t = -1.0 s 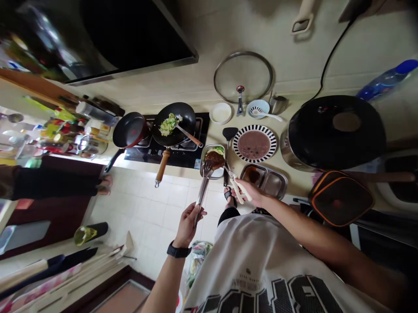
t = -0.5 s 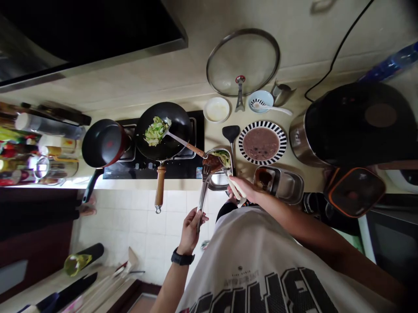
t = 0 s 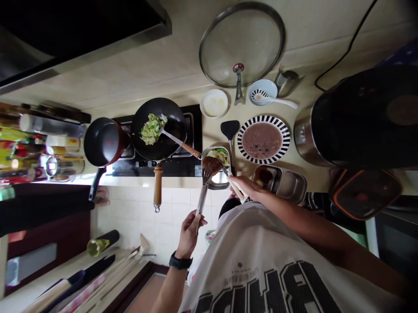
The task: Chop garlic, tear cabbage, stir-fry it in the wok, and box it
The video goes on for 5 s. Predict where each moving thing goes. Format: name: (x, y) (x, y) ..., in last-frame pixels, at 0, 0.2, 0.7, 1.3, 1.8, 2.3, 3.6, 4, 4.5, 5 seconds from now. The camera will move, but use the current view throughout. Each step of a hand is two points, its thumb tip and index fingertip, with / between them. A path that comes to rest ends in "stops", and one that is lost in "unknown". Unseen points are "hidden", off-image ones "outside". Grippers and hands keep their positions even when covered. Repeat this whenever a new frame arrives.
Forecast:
metal tongs: (202, 197) (202, 196) (199, 197) (198, 199) (194, 199) (197, 199) (198, 198) (196, 197) stops
kitchen scissors with cream handles: (234, 184) (234, 183) (232, 181) (233, 179) (236, 179) hidden (230, 180) (231, 176) (229, 173) (229, 172)
left hand: (200, 215)/(202, 215) (200, 214)/(201, 216) (196, 215)/(197, 217) (193, 216)/(195, 218) (191, 215)/(192, 217) (194, 216)/(195, 217) (193, 213)/(194, 213) (192, 212)/(193, 214) (190, 213)/(191, 213) (188, 215)/(188, 216)

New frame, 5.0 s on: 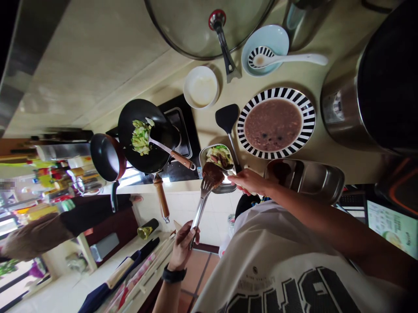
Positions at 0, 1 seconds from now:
kitchen scissors with cream handles: (233, 177) (231, 185)
right hand: (226, 178)/(234, 187) (225, 190)/(234, 198)

